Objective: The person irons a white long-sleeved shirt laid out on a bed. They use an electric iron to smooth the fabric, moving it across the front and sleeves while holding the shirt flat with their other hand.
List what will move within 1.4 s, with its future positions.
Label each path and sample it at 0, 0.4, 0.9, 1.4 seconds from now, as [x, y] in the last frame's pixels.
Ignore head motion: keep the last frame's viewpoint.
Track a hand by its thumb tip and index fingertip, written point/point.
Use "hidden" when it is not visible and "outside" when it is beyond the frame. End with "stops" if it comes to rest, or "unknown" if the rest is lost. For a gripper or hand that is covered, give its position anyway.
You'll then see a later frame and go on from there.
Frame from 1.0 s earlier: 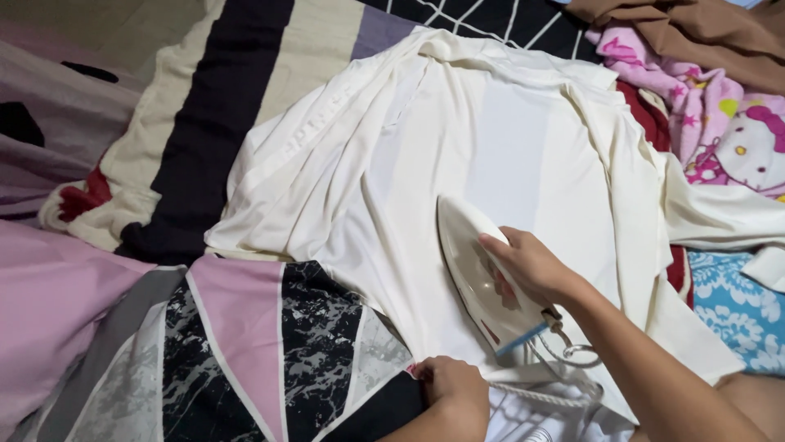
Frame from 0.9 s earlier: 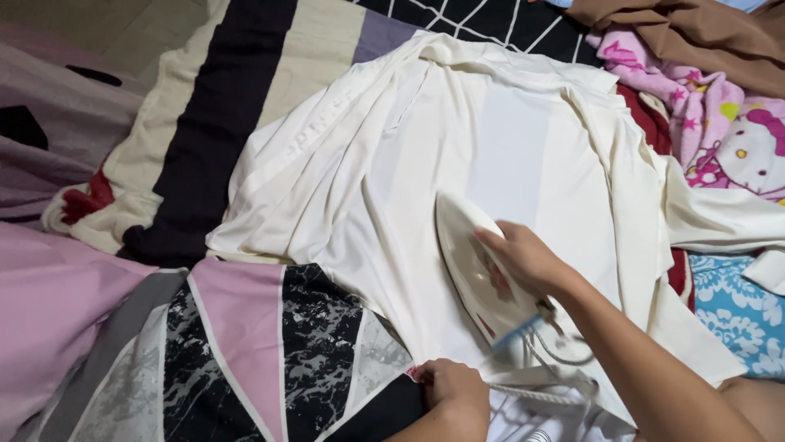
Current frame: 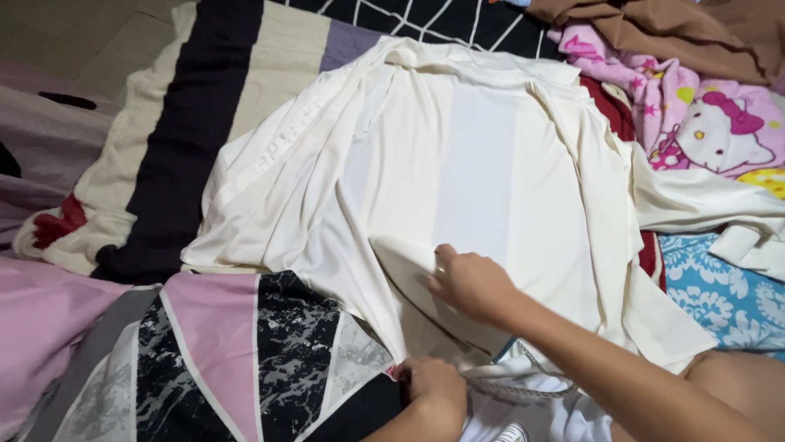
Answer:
white electric iron: [444, 301] [500, 220] [509, 219] [491, 286]
right hand: [422, 280]/[443, 263] [478, 208]/[498, 189] [491, 208]/[510, 189] [498, 290]/[485, 273]

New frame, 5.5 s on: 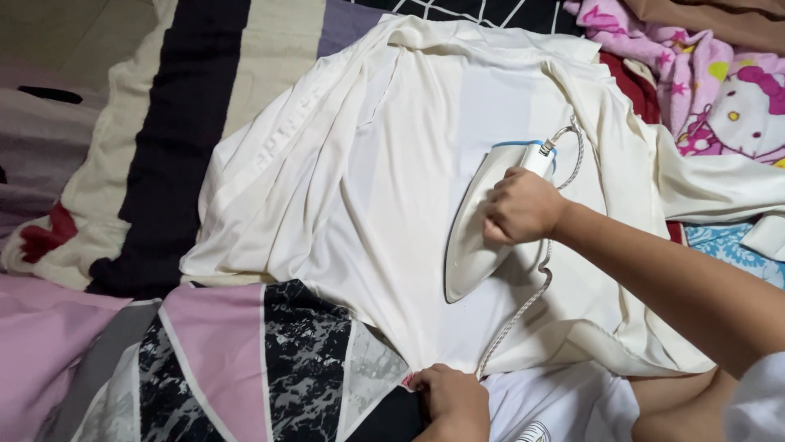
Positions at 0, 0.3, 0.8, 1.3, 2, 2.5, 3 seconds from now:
white electric iron: [488, 216] [488, 236] [492, 222] [500, 211] [491, 239] stops
right hand: [491, 224]/[507, 219] [492, 244]/[511, 239] [494, 232]/[510, 226] [498, 219]/[514, 214] [494, 244]/[514, 238] [495, 242]/[516, 234] [495, 249]/[517, 241]

